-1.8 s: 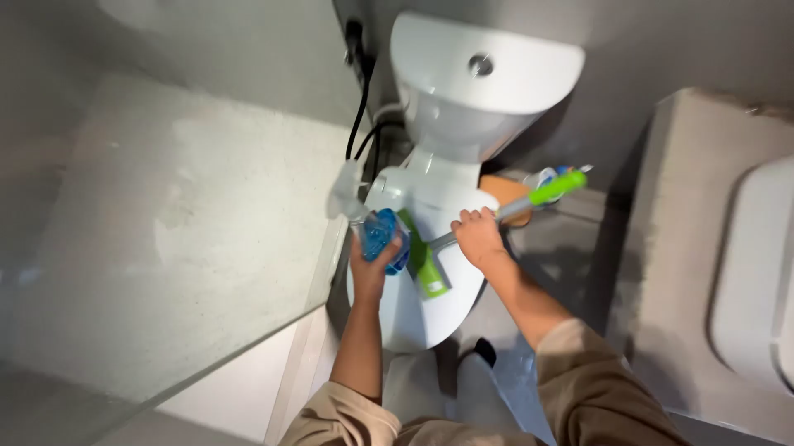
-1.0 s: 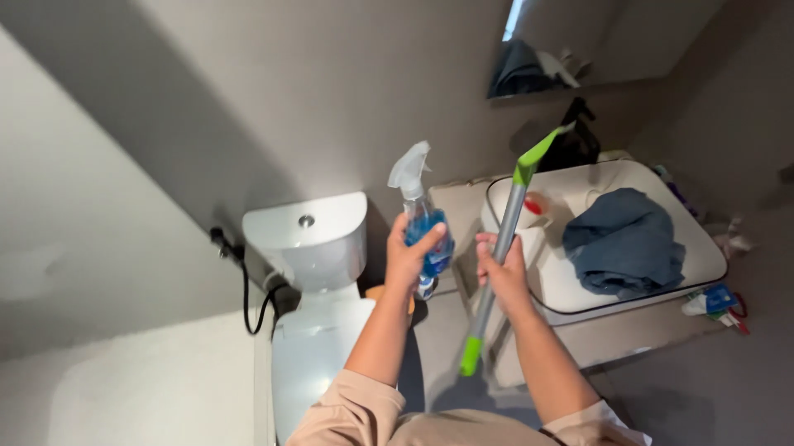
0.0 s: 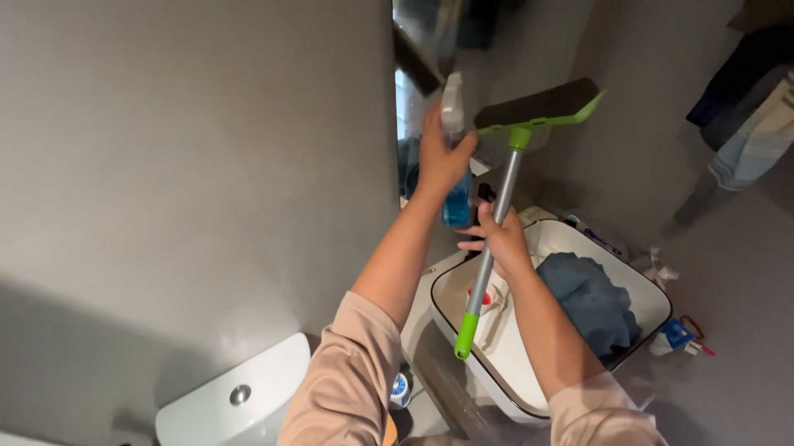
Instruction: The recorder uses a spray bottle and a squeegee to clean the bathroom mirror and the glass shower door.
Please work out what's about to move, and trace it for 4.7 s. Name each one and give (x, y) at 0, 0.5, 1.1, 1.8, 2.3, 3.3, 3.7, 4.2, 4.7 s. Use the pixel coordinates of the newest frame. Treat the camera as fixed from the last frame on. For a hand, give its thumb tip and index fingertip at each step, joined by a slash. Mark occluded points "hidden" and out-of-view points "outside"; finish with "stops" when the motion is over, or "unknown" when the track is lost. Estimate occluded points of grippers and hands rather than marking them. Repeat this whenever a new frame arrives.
blue spray bottle: (457, 192) (459, 110) (459, 111) (462, 84) (473, 86) (451, 227) (476, 201) (459, 186) (405, 131)
green and silver squeegee: (500, 213) (509, 175) (517, 160) (518, 169) (524, 167) (511, 204) (516, 208) (519, 191) (492, 139)
left hand: (469, 132)/(446, 94) (475, 37)/(456, 13) (477, 41)/(461, 20) (477, 24)/outside (492, 20)/outside (460, 181)/(448, 165) (494, 160)/(486, 145) (471, 128)/(458, 116) (405, 68)/(392, 51)
right hand: (482, 202)/(484, 210) (490, 168)/(492, 170) (495, 154)/(499, 161) (499, 163)/(505, 172) (503, 162)/(511, 171) (493, 195)/(502, 202) (497, 201)/(505, 207) (503, 187)/(508, 189) (484, 147)/(483, 132)

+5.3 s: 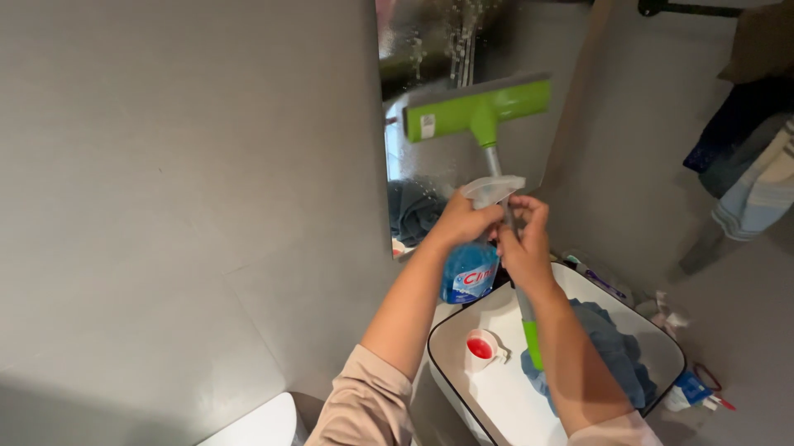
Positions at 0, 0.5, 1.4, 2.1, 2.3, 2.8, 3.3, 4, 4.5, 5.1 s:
blue spray bottle: (473, 258) (446, 226) (383, 217) (413, 249) (416, 236) (429, 253) (436, 243) (426, 263) (399, 239) (393, 246)
green and silver squeegee: (506, 208) (491, 171) (476, 24) (495, 84) outside (475, 220) (548, 83) (459, 266) outside (435, 169)
left hand: (500, 210)/(508, 198) (460, 172)/(451, 138) (379, 161)/(376, 142) (411, 197)/(407, 182) (417, 178)/(413, 166) (433, 196)/(428, 186) (441, 189)/(439, 176) (427, 212)/(422, 195) (399, 183)/(397, 166) (388, 198)/(386, 184)
right hand: (502, 224)/(517, 196) (487, 242)/(485, 252) (469, 67)/(472, 87) (489, 140)/(489, 152) (509, 23)/(504, 52) (467, 262)/(467, 269) (537, 115)/(523, 148) (454, 302)/(456, 312) (524, 9)/(517, 37) (441, 221)/(451, 218)

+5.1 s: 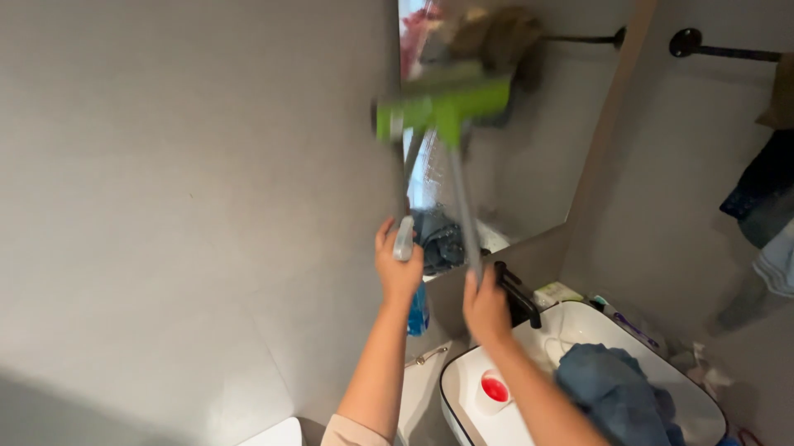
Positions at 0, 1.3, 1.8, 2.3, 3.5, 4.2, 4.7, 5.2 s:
blue spray bottle: (417, 301) (416, 339) (423, 375) (433, 375) (398, 414) (399, 424) (394, 374) (411, 361)
green and silver squeegee: (465, 217) (464, 309) (530, 261) (498, 300) (440, 353) (424, 373) (464, 192) (460, 306)
left hand: (413, 247)/(411, 233) (414, 291)/(413, 276) (421, 325)/(419, 309) (432, 327)/(431, 310) (391, 363)/(388, 348) (392, 376)/(388, 360) (393, 325)/(390, 308) (412, 311)/(410, 292)
right hand: (470, 274)/(480, 270) (464, 355)/(475, 353) (521, 291)/(510, 309) (493, 334)/(484, 354) (434, 398)/(432, 409) (429, 419)/(438, 422) (460, 242)/(467, 244) (458, 359)/(466, 361)

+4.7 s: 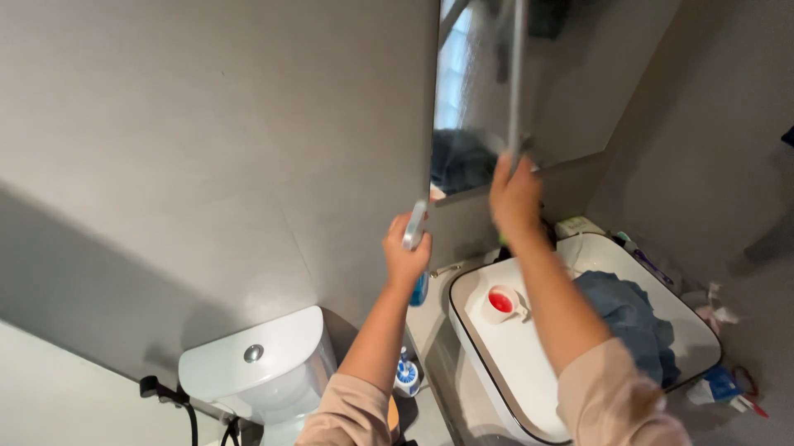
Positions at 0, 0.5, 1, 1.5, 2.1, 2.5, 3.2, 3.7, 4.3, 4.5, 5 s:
blue spray bottle: (419, 276) (437, 268) (463, 227) (469, 196) (470, 273) (469, 279) (472, 164) (474, 138) (465, 174) (461, 190) (450, 225)
green and silver squeegee: (515, 99) (489, 227) (607, 42) outside (563, 202) (598, 172) outside outside outside (567, 1) (519, 113)
left hand: (423, 232)/(421, 215) (443, 221)/(443, 203) (473, 178)/(475, 158) (480, 142)/(481, 122) (478, 229)/(479, 214) (479, 233)/(480, 216) (486, 104)/(492, 80) (488, 80)/(494, 58) (476, 119)/(479, 98) (471, 135)/(473, 117) (458, 176)/(458, 158)
right hand: (503, 153)/(509, 158) (480, 276)/(488, 279) (591, 85)/(583, 112) outside/(638, 9) (523, 250)/(532, 253) (571, 216)/(565, 226) outside outside outside (536, 58)/(548, 64) (493, 161)/(504, 164)

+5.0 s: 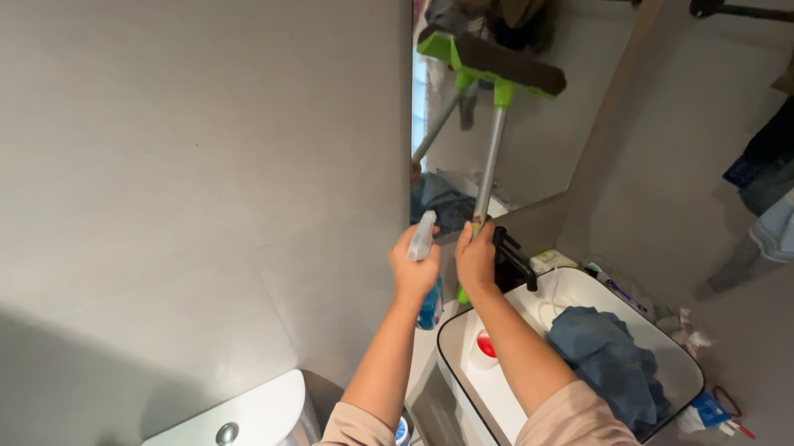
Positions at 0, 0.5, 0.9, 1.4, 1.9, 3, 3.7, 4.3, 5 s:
blue spray bottle: (429, 296) (423, 329) (424, 334) (419, 271) (413, 243) (411, 272) (419, 333) (438, 300) (465, 177)
green and silver squeegee: (488, 173) (469, 260) (478, 292) (540, 81) outside (454, 181) (449, 317) (538, 220) outside
left hand: (433, 244)/(431, 225) (425, 282)/(425, 266) (425, 288)/(425, 272) (423, 212)/(422, 192) (415, 176)/(416, 159) (413, 218)/(412, 202) (420, 285)/(419, 271) (441, 252)/(442, 234) (483, 115)/(485, 99)
right hand: (467, 222)/(478, 224) (456, 302)/(468, 302) (467, 341)/(477, 334) (523, 120)/(520, 132) outside (443, 235)/(454, 236) (450, 355)/(459, 359) (527, 259)/(520, 273) outside

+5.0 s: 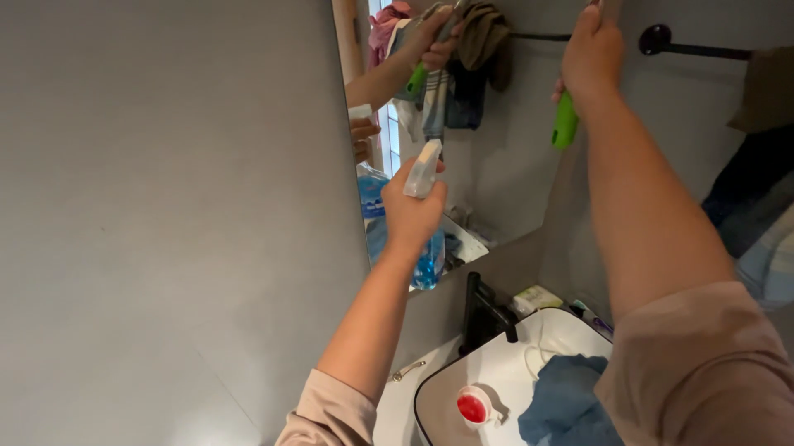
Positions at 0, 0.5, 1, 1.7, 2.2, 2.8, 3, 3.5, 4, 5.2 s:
blue spray bottle: (424, 254) (425, 269) (423, 332) (419, 395) (430, 369) (440, 327) (452, 295) (472, 278) (467, 311) (464, 376)
green and silver squeegee: (593, 12) (569, 60) (500, 218) (471, 345) (550, 267) (598, 151) (612, 94) (612, 98) (564, 191) (520, 303)
left hand: (439, 184)/(440, 166) (435, 207)/(436, 189) (431, 272)/(432, 253) (424, 338)/(424, 322) (436, 315)/(437, 297) (449, 274)/(452, 256) (463, 241)/(465, 223) (484, 219)/(486, 201) (480, 256)/(481, 242) (474, 320)/(474, 305)
right hand: (594, 5)/(575, 25) (558, 72)/(551, 94) (482, 258)/(478, 266) (469, 378)/(461, 387) (543, 285)/(530, 307) (588, 179)/(570, 204) (605, 124)/(587, 153) (599, 128)/(585, 153) (554, 226)/(541, 246) (516, 327)/(502, 351)

